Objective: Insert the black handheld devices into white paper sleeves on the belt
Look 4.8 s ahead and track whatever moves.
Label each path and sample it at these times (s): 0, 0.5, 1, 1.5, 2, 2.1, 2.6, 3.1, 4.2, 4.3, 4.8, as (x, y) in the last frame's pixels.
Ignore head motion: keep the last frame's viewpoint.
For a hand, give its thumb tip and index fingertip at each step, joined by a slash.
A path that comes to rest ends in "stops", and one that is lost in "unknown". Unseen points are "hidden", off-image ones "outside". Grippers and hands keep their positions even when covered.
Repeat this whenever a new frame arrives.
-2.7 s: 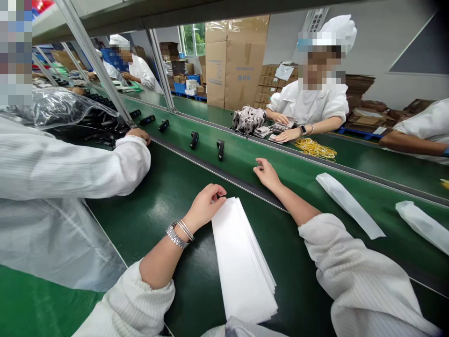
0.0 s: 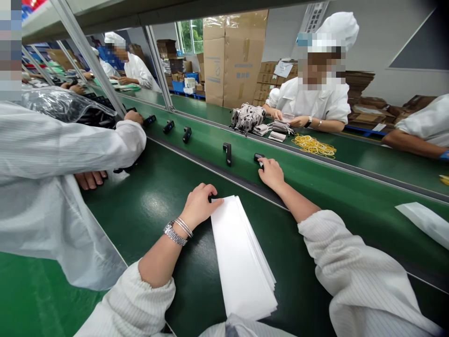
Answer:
black handheld device: (260, 161) (247, 158) (228, 167) hidden hidden hidden hidden hidden hidden hidden hidden
black handheld device: (227, 154) (227, 154) (227, 154) (227, 154) (260, 166) (259, 165) (238, 167) (235, 167) hidden hidden hidden
white paper sleeve: hidden hidden (232, 246) (219, 231) (411, 234) stops
white paper sleeve: hidden hidden hidden hidden hidden hidden (236, 249) (234, 247) (276, 183) (279, 179) (346, 219)
left hand: (221, 199)/(218, 198) (218, 194)/(217, 203) (223, 195)/(222, 197) (213, 181)/(212, 187) (218, 208)/(212, 210) (217, 204)/(213, 209) (223, 195)/(221, 199) (226, 195)/(224, 198) (223, 200)/(218, 199) (224, 205)/(218, 202) (222, 208)/(219, 205)
right hand: (261, 170)/(258, 161) (253, 160)/(257, 149) (232, 174)/(243, 148) (219, 191)/(215, 195) (261, 166)/(265, 162) (259, 170)/(262, 161) (235, 169)/(247, 147) (229, 173)/(242, 149) (251, 160)/(247, 162) (244, 167)/(238, 167) (210, 269)/(208, 264)

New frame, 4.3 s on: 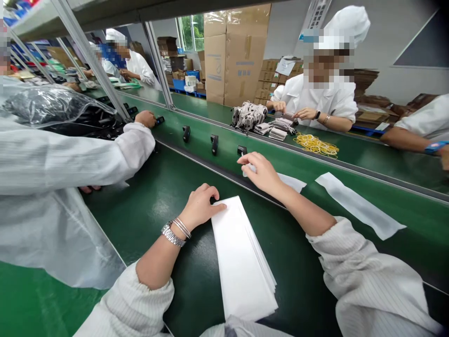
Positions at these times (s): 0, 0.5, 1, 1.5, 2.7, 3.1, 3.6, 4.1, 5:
black handheld device: (242, 153) (242, 153) (242, 153) (269, 165) hidden hidden hidden hidden hidden
black handheld device: (214, 144) (214, 144) (214, 144) (214, 144) hidden (260, 161) (239, 169) (246, 166) hidden
white paper sleeve: (281, 179) (438, 261) stops
white paper sleeve: hidden hidden hidden hidden (260, 189) (376, 215) stops
white paper sleeve: hidden hidden hidden hidden hidden hidden (234, 253) (236, 252) (279, 171)
left hand: (225, 205)/(218, 202) (223, 208)/(219, 205) (224, 205)/(219, 204) (219, 195)/(218, 202) (218, 191)/(214, 192) (219, 195)/(218, 203) (226, 197)/(224, 200) (230, 198)/(229, 202) (219, 198)/(212, 197)
right hand: (245, 166)/(239, 166) (210, 272)/(208, 267) (246, 322)/(223, 306) (266, 174)/(268, 162) (249, 160)/(245, 168) (262, 170)/(263, 160) (235, 176)/(248, 149) (242, 166)/(257, 144) (269, 146)/(268, 150)

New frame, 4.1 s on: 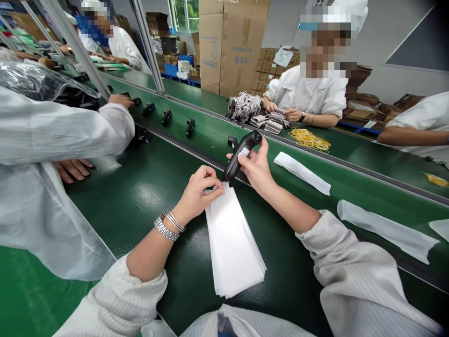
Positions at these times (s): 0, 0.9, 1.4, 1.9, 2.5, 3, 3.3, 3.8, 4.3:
black handheld device: (233, 144) (233, 144) (251, 148) (216, 173) hidden hidden hidden hidden hidden
black handheld device: (190, 127) (190, 127) (190, 127) (190, 127) (190, 127) (228, 143) (224, 158) hidden hidden
black handheld device: (166, 118) (166, 118) (166, 118) (166, 118) (166, 118) (166, 118) (166, 118) (166, 118) (216, 140)
white paper sleeve: (230, 239) (274, 159) (355, 199) stops
white paper sleeve: hidden hidden (229, 237) (220, 228) (283, 218) (357, 207) stops
white paper sleeve: hidden hidden hidden hidden hidden (230, 241) (230, 241) (224, 219) (283, 167)
left hand: (224, 189)/(223, 192) (213, 189)/(206, 188) (213, 185)/(215, 189) (217, 182)/(217, 185) (213, 196)/(209, 196) (210, 186)/(214, 188) (218, 189)/(215, 190) (207, 174)/(207, 179) (211, 184)/(210, 193)
right hand: (237, 156)/(253, 134) (264, 137)/(263, 142) (247, 156)/(254, 141) (219, 176)/(216, 168) (242, 143)/(244, 139) (229, 148)/(234, 137) (224, 165)/(236, 139) (211, 179)/(210, 183) (219, 148)/(223, 140)

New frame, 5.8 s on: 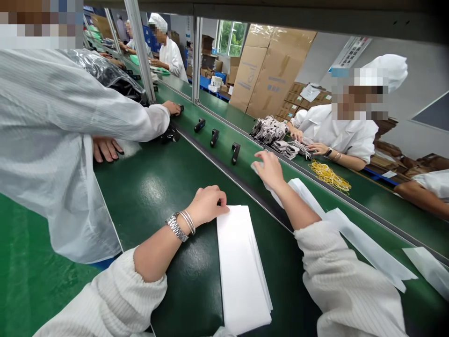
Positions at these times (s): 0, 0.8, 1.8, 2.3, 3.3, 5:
black handheld device: (235, 153) (256, 175) hidden hidden hidden hidden
black handheld device: (214, 138) (214, 138) (214, 138) (252, 157) hidden hidden
white paper sleeve: hidden (238, 264) (274, 185) (432, 282) stops
white paper sleeve: hidden hidden hidden (244, 263) (271, 182) hidden
left hand: (228, 207)/(223, 208) (231, 201)/(230, 205) (226, 204)/(222, 207) (231, 200)/(230, 205) (228, 201)/(221, 202) (229, 191)/(230, 193)
right hand: (254, 161)/(254, 157) (251, 180)/(265, 160) (257, 157)/(256, 153) (246, 162)/(250, 155) (259, 159)/(258, 159) unknown

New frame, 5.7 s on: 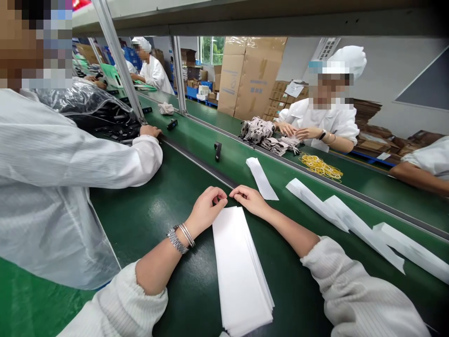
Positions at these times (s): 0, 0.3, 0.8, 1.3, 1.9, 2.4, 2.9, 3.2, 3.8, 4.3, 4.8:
black handheld device: (217, 151) (217, 151) (217, 151) (234, 156) (236, 179) hidden hidden hidden hidden hidden hidden
white paper sleeve: hidden hidden hidden hidden (235, 262) (232, 228) (252, 172) (402, 256) stops
left hand: (225, 200)/(226, 201) (226, 200)/(227, 201) (225, 206)/(219, 204) (222, 201)/(219, 210) (232, 204)/(226, 206) (221, 189)/(220, 195) (224, 194)/(224, 199) (226, 195)/(226, 200) (228, 198)/(229, 202) (230, 201)/(230, 205) (230, 203)/(231, 207)
right hand: (236, 195)/(231, 197) (236, 195)/(231, 198) (237, 193)/(232, 192) (231, 163)/(233, 160) (235, 190)/(246, 164) (233, 186)/(229, 191) (248, 173)/(244, 167) (238, 192)/(233, 193) (238, 195)/(232, 198) stops

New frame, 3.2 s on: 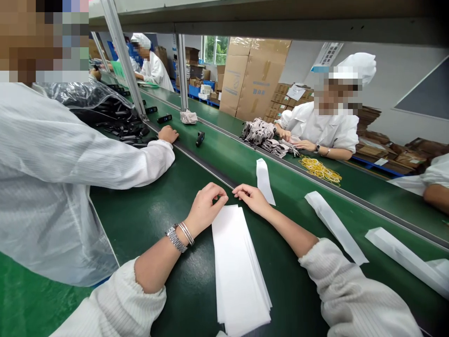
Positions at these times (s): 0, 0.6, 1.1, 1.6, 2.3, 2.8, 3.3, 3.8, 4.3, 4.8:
black handheld device: (200, 139) (200, 139) (200, 139) (200, 139) (200, 139) (200, 139) (200, 139) (200, 139) (200, 139) (260, 168)
left hand: (226, 196)/(225, 200) (228, 199)/(228, 203) (229, 202)/(230, 206) (229, 204)/(230, 207) (228, 205)/(229, 208) (228, 205)/(229, 208) (227, 205)/(229, 207) (223, 206)/(222, 208) (222, 211)/(219, 210) (221, 202)/(219, 211)
right hand: (238, 193)/(232, 194) (237, 196)/(231, 199) (238, 197)/(232, 199) (237, 197)/(231, 199) (237, 197)/(231, 199) (236, 197)/(231, 198) (236, 197)/(231, 198) (237, 198)/(231, 199) (237, 197)/(231, 199) (255, 178)/(255, 169)

